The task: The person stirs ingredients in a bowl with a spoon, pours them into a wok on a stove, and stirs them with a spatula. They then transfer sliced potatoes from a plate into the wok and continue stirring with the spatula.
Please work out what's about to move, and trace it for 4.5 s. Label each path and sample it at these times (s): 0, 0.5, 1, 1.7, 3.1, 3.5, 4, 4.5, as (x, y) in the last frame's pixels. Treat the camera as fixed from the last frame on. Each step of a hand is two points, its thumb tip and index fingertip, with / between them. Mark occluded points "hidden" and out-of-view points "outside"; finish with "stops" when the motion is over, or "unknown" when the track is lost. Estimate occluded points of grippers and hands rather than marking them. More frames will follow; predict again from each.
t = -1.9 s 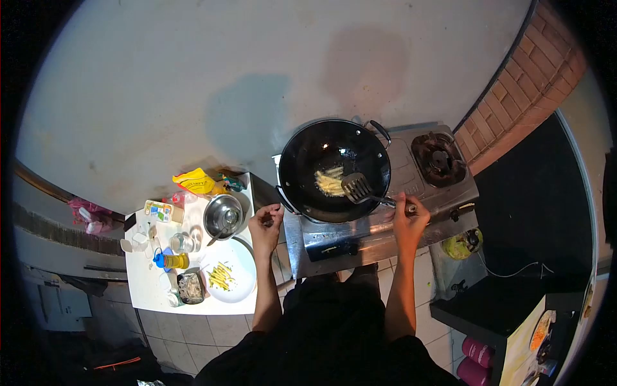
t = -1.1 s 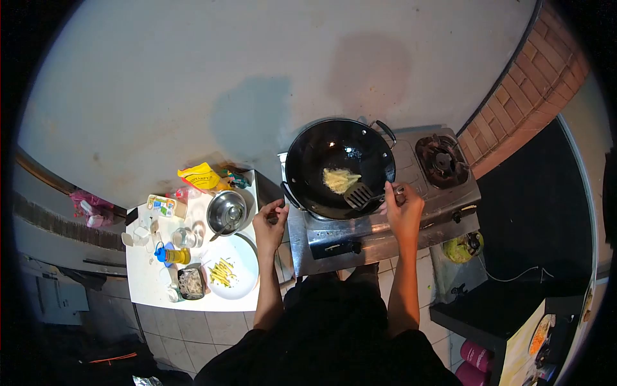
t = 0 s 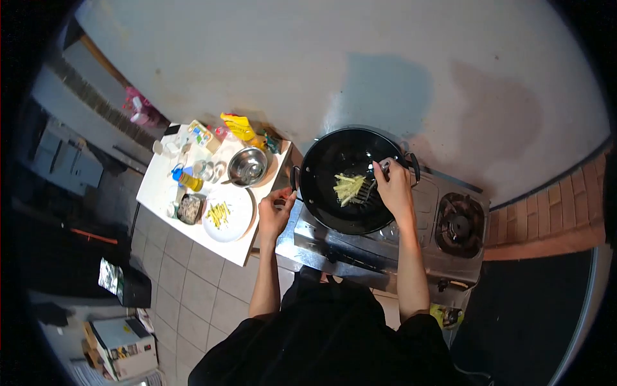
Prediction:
pile of frying potato strips: (348, 188) (349, 191) (336, 187) (334, 182) (340, 184) stops
left hand: (295, 192)/(288, 189) (288, 184)/(284, 184) (291, 178)/(287, 179) stops
right hand: (377, 164)/(385, 171) (384, 168)/(389, 172) (387, 168)/(390, 173) (392, 177)/(395, 180) (386, 177)/(387, 178) (384, 176)/(386, 176) (380, 175)/(382, 173) (375, 176)/(378, 172)

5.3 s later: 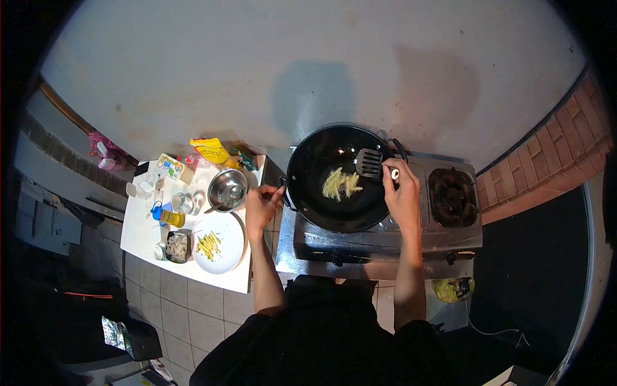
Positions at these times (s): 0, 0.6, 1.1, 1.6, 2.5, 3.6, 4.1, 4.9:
slotted metal spatula: (377, 167) (378, 181) (359, 181) (363, 177) (374, 176) (356, 188) (357, 188) (383, 185)
right hand: (386, 167)/(388, 163) (385, 171)/(387, 170) (372, 169)/(371, 170) (371, 173)/(372, 171) (382, 175)/(383, 171) (380, 178)/(378, 183) (377, 181)/(376, 184) (399, 175)/(399, 178)

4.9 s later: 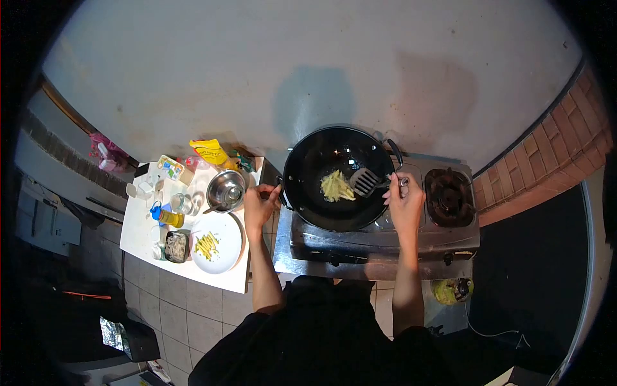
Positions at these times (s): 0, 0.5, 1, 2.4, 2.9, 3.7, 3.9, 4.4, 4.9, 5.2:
slotted metal spatula: (377, 183) (358, 182) (353, 182) (336, 165) (334, 163) (324, 158) (322, 157) (321, 156) (298, 132) (312, 138)
right hand: (392, 174)/(393, 177) (374, 171)/(373, 176) (369, 169)/(368, 175) (344, 153)/(348, 159) (345, 146)/(346, 153) (338, 139)/(338, 145) (341, 137)/(339, 144) (344, 134)/(340, 142) (320, 114)/(318, 122) (335, 115)/(332, 120)

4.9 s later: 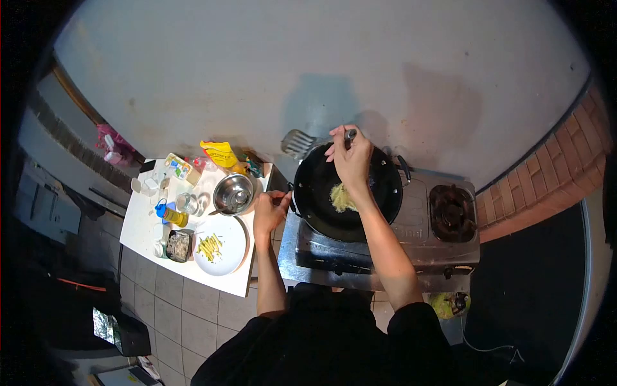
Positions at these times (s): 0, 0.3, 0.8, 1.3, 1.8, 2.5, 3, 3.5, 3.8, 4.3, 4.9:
slotted metal spatula: (315, 142) (328, 149) (382, 174) (379, 181) (371, 182) (363, 182) (353, 178) (337, 182) (330, 183) (329, 174) (307, 156)
left hand: (290, 190)/(285, 193) (290, 195)/(285, 195) (290, 191)/(286, 196) (289, 193)/(285, 197) (290, 194)/(286, 197) (290, 195)/(287, 198) (290, 196)/(285, 198) (291, 195)/(286, 198) (290, 195)/(286, 198) (291, 199)/(286, 200) (290, 219)/(280, 208)
right hand: (338, 126)/(335, 134) (351, 128)/(348, 133) (396, 159)/(394, 166) (385, 177)/(389, 178) (373, 184)/(377, 181) (362, 189)/(367, 184) (348, 185)/(353, 182) (339, 184)/(343, 182) (336, 184)/(339, 181) (350, 161)/(349, 161) (338, 137)/(334, 140)

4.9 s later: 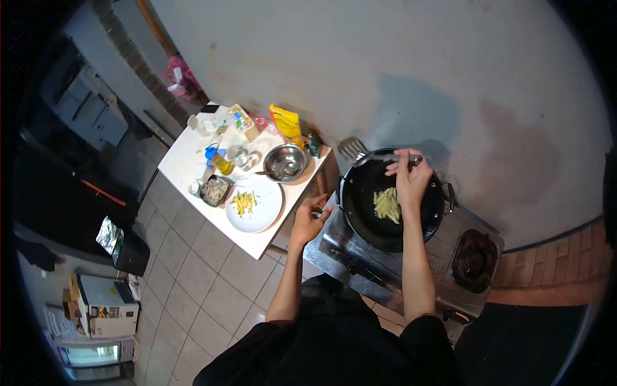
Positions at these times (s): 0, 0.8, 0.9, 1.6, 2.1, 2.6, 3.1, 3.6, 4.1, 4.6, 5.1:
slotted metal spatula: (370, 155) (308, 157) (294, 160) (286, 166) (287, 171) (291, 172) stops
metal spoon: (267, 173) (267, 173) (267, 173) (276, 171) (282, 175) (272, 166) stops
left hand: (332, 206)/(326, 192) (261, 197)/(256, 192) (251, 188)/(247, 185) (271, 173)/(266, 169) (275, 186)/(274, 184) (267, 171)/(270, 170) (265, 163)/(268, 166) (261, 167)/(263, 168) (257, 174)/(259, 173) stops
right hand: (403, 148)/(399, 150) (324, 162)/(322, 156) (307, 166)/(305, 161) (293, 175)/(291, 170) (292, 181)/(291, 177) (297, 177)/(296, 175) (301, 172)/(299, 171) (302, 167)/(301, 167) stops

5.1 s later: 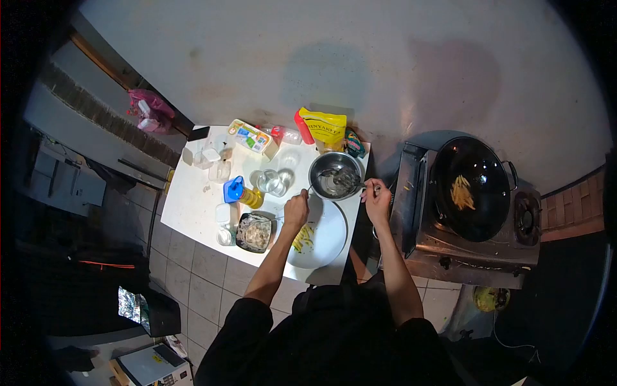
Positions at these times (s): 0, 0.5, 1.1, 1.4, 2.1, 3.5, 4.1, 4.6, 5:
metal spoon: (320, 187) (327, 191) (329, 185) (327, 188) (323, 185) (329, 184) (331, 181) (333, 179) (323, 182)
left hand: (304, 196)/(304, 194) (313, 203)/(312, 202) (317, 197)/(315, 197) (316, 204)/(314, 204) (314, 186)/(310, 188) (323, 188)/(318, 191) (323, 188)/(320, 185) (328, 183)/(324, 187) (317, 179)/(313, 182)
right hand: (369, 179)/(365, 180) (367, 178)/(366, 178) (364, 183)/(364, 182) (369, 181)/(368, 179) (365, 193)/(361, 190) (360, 197)/(358, 195) stops

